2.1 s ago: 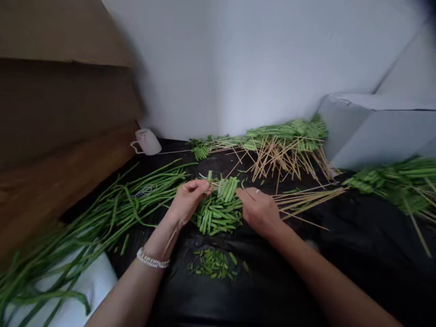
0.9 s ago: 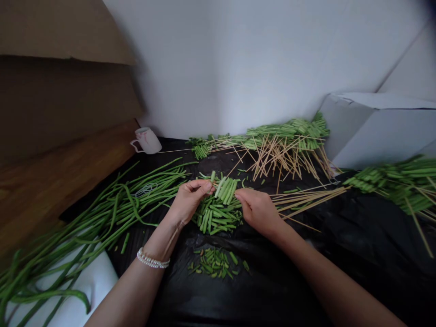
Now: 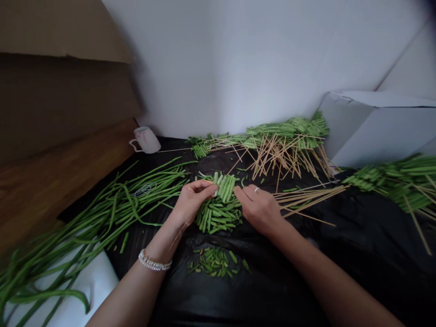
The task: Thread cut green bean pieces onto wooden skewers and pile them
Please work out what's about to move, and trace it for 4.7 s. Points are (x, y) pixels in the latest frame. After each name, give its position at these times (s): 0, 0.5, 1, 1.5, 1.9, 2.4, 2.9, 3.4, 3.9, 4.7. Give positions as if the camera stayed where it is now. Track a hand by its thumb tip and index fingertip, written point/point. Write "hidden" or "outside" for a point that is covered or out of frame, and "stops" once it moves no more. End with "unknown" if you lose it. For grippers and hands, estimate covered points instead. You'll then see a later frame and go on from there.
cut green bean piece: hidden hidden hidden hidden (219, 203) (202, 175) (204, 175) (205, 175) (208, 175) (209, 175)
left hand: (219, 188)/(215, 187) (212, 185)/(209, 188) (212, 192)/(213, 193) (221, 220)/(222, 213) (222, 206)/(224, 204) (202, 178)/(202, 174) (204, 178)/(205, 174) (205, 179)/(205, 174) (207, 180)/(207, 176) (209, 182)/(209, 181)
right hand: (242, 196)/(234, 191) (248, 192)/(239, 187) (248, 192)/(239, 187) (247, 192)/(239, 188) (248, 191)/(240, 185) (247, 192)/(238, 186) (245, 194)/(237, 188) stops

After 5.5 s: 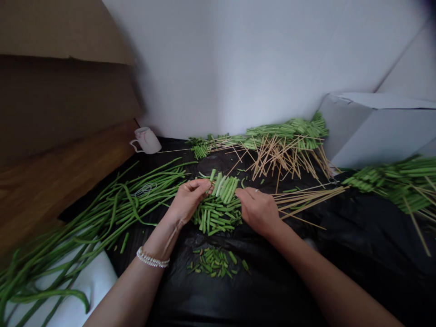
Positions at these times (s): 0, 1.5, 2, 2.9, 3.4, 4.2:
left hand: (212, 184)/(212, 185) (204, 181)/(207, 178) (207, 180)/(207, 177) (208, 181)/(207, 179) stops

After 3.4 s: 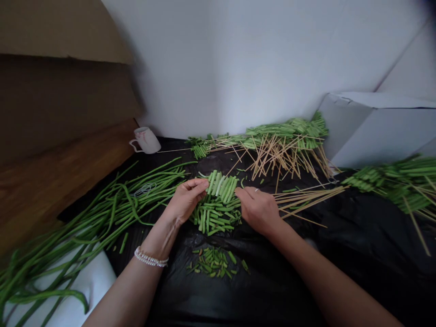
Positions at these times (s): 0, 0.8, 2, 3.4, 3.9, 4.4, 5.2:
wooden skewer with row of green beans: (227, 188) (224, 185) (198, 176) hidden hidden hidden hidden
thin wooden skewer: hidden hidden hidden hidden (253, 197) (243, 182) (260, 186)
left hand: (209, 184)/(207, 183) (210, 182)/(206, 182) (193, 173)/(194, 170) (199, 177)/(199, 171) (195, 175)/(196, 175) (195, 186)/(198, 182) (213, 188)/(217, 184)

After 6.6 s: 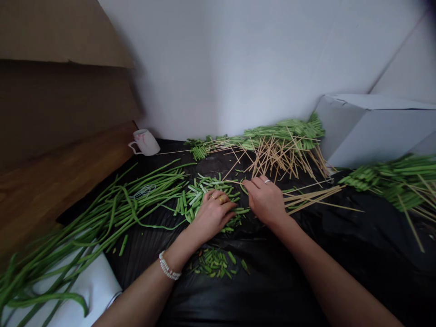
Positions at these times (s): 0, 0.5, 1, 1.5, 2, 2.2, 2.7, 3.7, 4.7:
thin wooden skewer: (272, 190) (277, 191) (277, 183) (253, 163) (255, 166) (241, 184) (259, 194) (268, 199) (269, 205)
cut green bean piece: hidden (225, 194) (217, 188) (222, 191) (210, 181) (194, 182) (210, 187) (214, 185) (217, 186)
left hand: (236, 214)/(239, 207) (227, 197)/(226, 195) (221, 191)/(221, 189) (227, 196)/(227, 195) (213, 184)/(217, 184) (194, 177)/(198, 176) (212, 184)/(215, 182) (215, 187)/(216, 182) (218, 188)/(220, 185)
right hand: (249, 189)/(244, 185) (250, 185)/(245, 179) (243, 193)/(234, 188) (257, 175)/(263, 157) (257, 180)/(251, 166) (250, 188)/(241, 180) (241, 195)/(233, 188) (243, 195)/(233, 188) (244, 199)/(233, 192)

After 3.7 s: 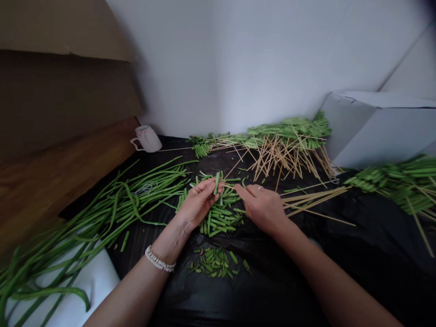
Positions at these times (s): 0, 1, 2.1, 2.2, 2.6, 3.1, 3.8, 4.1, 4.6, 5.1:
thin wooden skewer: (272, 199) (273, 204) (272, 200) (272, 200) (273, 200) (272, 200) (270, 203) (271, 203) (273, 205) (263, 200)
cut green bean piece: hidden hidden hidden hidden hidden (192, 190) (214, 185) (215, 185) (217, 186) (214, 178)
left hand: (218, 185)/(219, 180) (221, 186)/(223, 183) (213, 182)/(212, 181) (210, 180)/(211, 180) (192, 186)/(186, 193) (198, 192)/(198, 190) (217, 186)/(219, 183) (217, 187)/(219, 183) (221, 189)/(221, 186) (213, 183)/(211, 179)

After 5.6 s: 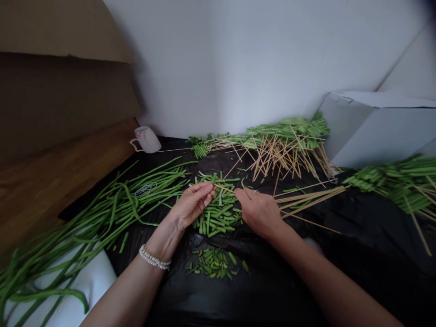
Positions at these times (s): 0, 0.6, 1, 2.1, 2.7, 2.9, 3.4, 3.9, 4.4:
cut green bean piece: (214, 182) (229, 193) (229, 192) hidden hidden hidden hidden hidden hidden
cut green bean piece: hidden hidden hidden (206, 197) (207, 180) (207, 179) (204, 179) (206, 182) (207, 183)
left hand: (214, 187)/(213, 184) (229, 197)/(227, 195) (229, 196)/(228, 195) (209, 201)/(204, 200) (210, 185)/(211, 179) (208, 183)/(212, 178) (205, 181)/(209, 177) (208, 183)/(211, 183) (209, 183)/(210, 183)

